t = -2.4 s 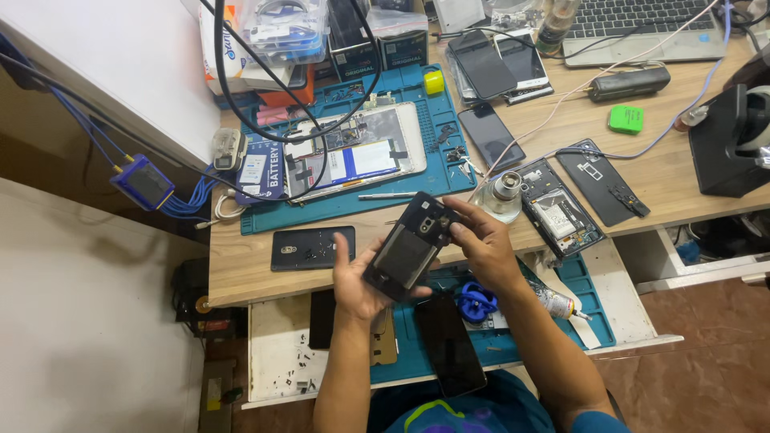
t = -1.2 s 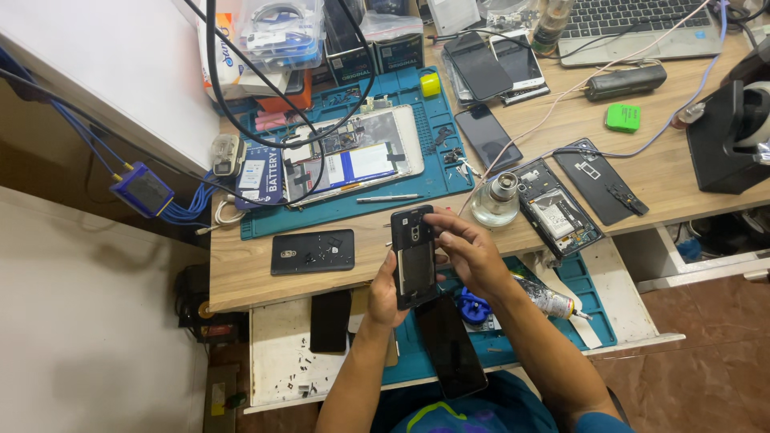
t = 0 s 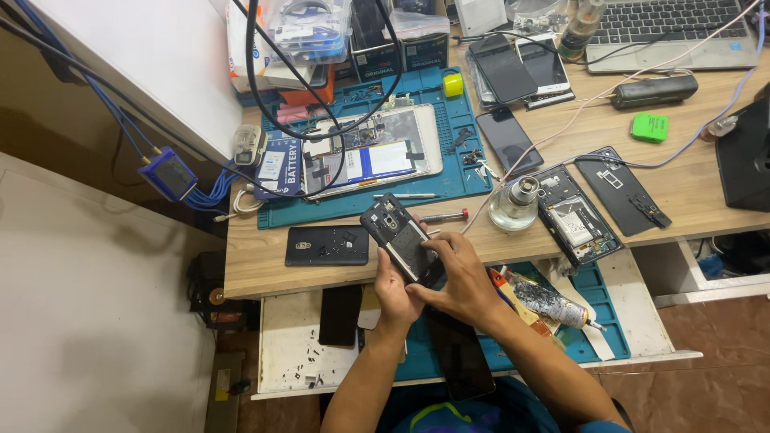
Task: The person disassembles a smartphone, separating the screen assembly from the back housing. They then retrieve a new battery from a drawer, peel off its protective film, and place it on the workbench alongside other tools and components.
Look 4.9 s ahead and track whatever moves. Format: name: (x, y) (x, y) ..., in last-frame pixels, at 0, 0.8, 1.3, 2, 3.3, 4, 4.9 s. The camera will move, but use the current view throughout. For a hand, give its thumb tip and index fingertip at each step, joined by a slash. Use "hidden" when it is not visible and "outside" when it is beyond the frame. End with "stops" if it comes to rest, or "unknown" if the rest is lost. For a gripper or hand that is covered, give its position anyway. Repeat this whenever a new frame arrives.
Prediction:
black phone back housing frame: (403, 244) (396, 243) (388, 238) (391, 235) stops
left hand: (380, 248)/(396, 218) (372, 243)/(390, 218) (372, 247)/(384, 226) (416, 246)/(384, 224) (416, 246)/(379, 228) (432, 256)/(378, 227) (424, 263)/(385, 227)
right hand: (411, 287)/(422, 242) (412, 285)/(415, 245) (411, 276)/(403, 263) (427, 265)/(412, 249) (447, 260)/(427, 251) (444, 261)/(431, 259) (431, 266)/(421, 250)

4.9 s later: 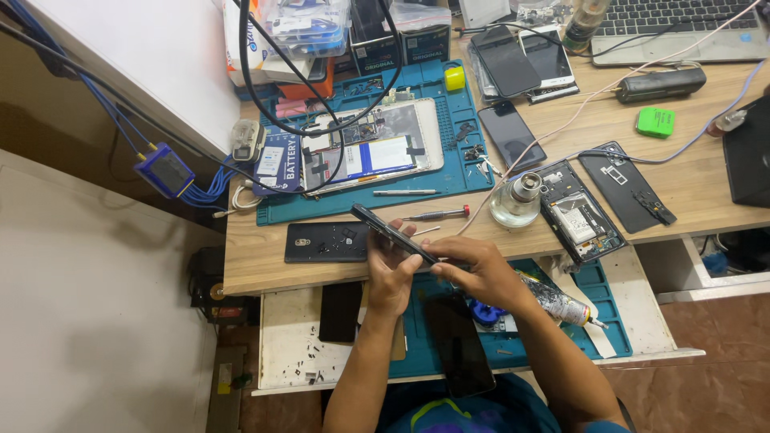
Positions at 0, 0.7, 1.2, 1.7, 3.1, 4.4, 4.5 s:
black phone back housing frame: (396, 235) (402, 232) (418, 218) (424, 217) (433, 202) stops
phone screen assembly with orange flex cables: (392, 237) (389, 237) (389, 237) (387, 246) (400, 255) (337, 273) (335, 274)
left hand: (424, 259)/(385, 223) (421, 264)/(389, 220) (413, 266)/(392, 216) (405, 270)/(399, 233) (405, 255)/(402, 245) (331, 287)/(333, 256) (328, 287)/(330, 259)
right hand: (431, 263)/(421, 246) (434, 254)/(420, 245) (458, 238)/(449, 218) (464, 236)/(455, 213) (475, 223)/(471, 201) stops

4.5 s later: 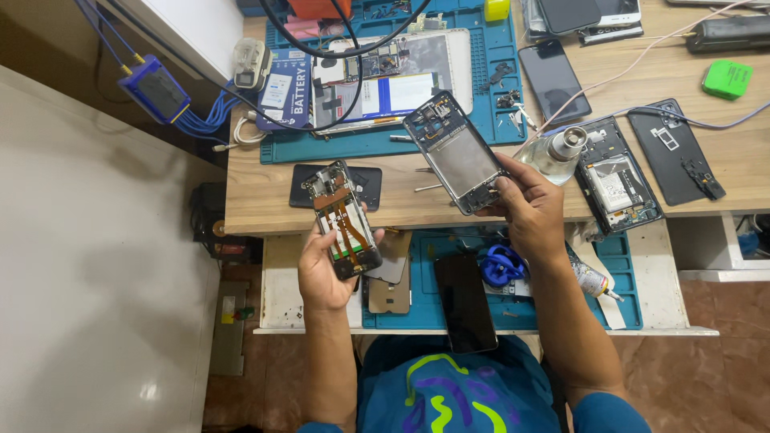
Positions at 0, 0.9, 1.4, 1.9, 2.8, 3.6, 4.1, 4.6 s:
black phone back housing frame: (456, 153) (458, 153) (465, 159) (468, 159) (458, 174) (434, 182) (419, 188) (422, 193)
phone screen assembly with orange flex cables: (344, 220) (401, 240) (411, 227) (412, 220) (408, 225) stops
left hand: (336, 234)/(339, 203) (400, 257)/(378, 235) (400, 243)/(385, 230) (389, 248)/(383, 229) (376, 253)/(357, 231) (403, 198)/(396, 174) (397, 196)/(387, 175) (396, 200)/(388, 178)
right hand: (502, 178)/(500, 154) (498, 182)/(499, 154) (504, 192)/(506, 166) (508, 194)/(511, 167) (512, 185)/(501, 160) (484, 196)/(480, 171) (458, 223)/(457, 198) (463, 213)/(460, 190)

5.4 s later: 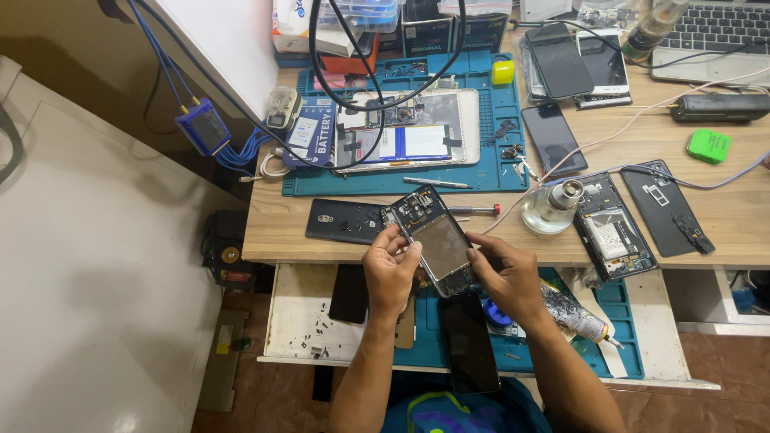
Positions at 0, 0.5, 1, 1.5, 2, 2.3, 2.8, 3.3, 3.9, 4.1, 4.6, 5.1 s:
black phone back housing frame: (437, 241) (434, 244) (444, 258) (452, 269) (456, 278) (440, 288) (443, 287) (440, 265) (449, 253) (463, 235) (470, 230) (476, 228)
left hand: (417, 244)/(407, 224) (414, 248)/(405, 224) (430, 265)/(417, 239) (445, 281)/(426, 250) (442, 288)/(428, 257) (421, 273)/(428, 258) (421, 271)/(438, 256) (422, 246)/(428, 245) (431, 266)/(420, 250) (407, 294)/(408, 287) (404, 281)/(395, 268) (392, 276)/(393, 270)
right hand: (467, 252)/(461, 235) (464, 255)/(458, 237) (466, 250)/(460, 239) (469, 249)/(465, 246) (468, 247)/(468, 247) (490, 239)/(486, 219) (491, 242)/(477, 231) (499, 233)/(485, 214) (465, 259)/(459, 226) (483, 239)/(481, 210) (488, 235)/(489, 205) (492, 232)/(494, 202)

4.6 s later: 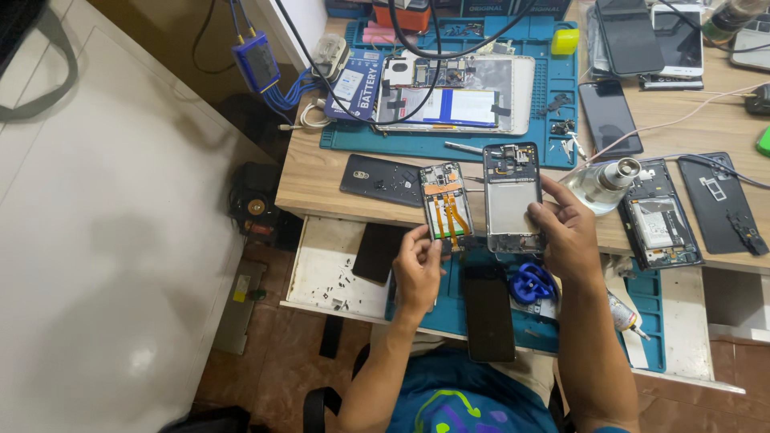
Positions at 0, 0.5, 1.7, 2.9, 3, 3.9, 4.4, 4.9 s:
black phone back housing frame: (513, 198) (520, 197) (523, 193) (539, 190) (542, 190) (544, 189) (530, 193) (522, 192)
phone screen assembly with orange flex cables: (448, 206) (448, 206) (448, 206) (458, 200) (459, 200) (374, 163) (382, 174) (385, 176)
left hand: (437, 242)/(429, 229) (424, 236)/(426, 231) (356, 206)/(369, 180) (456, 251)/(464, 217) (454, 237)/(464, 219) (382, 185)/(386, 169) (398, 194)/(405, 182) (393, 200)/(406, 185)
right hand: (532, 204)/(536, 175) (537, 202)/(542, 172) (541, 202)/(549, 173) (558, 203)/(568, 171) (560, 202)/(571, 168) (563, 205)/(574, 171) (548, 206)/(558, 173) (538, 205)/(546, 172)

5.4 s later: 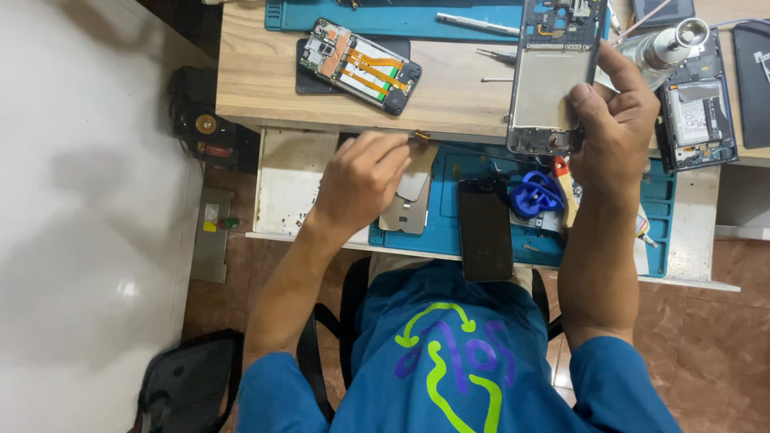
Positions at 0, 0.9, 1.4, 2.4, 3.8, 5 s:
black phone back housing frame: (553, 72) (580, 69) (433, 146) (419, 138) (411, 143) (346, 124)
clear glass bottle with metal pump top: (656, 54) (656, 54) (656, 54) outside outside outside
left hand: (408, 159)/(411, 148) (497, 285)/(490, 217) (423, 140)/(423, 111) (406, 132)/(415, 102) (403, 137)/(406, 110) (345, 119)/(335, 91)
right hand: (575, 88)/(586, 40) (602, 91)/(617, 37) (461, 157)/(460, 114) outside outside (533, 268)/(531, 277)

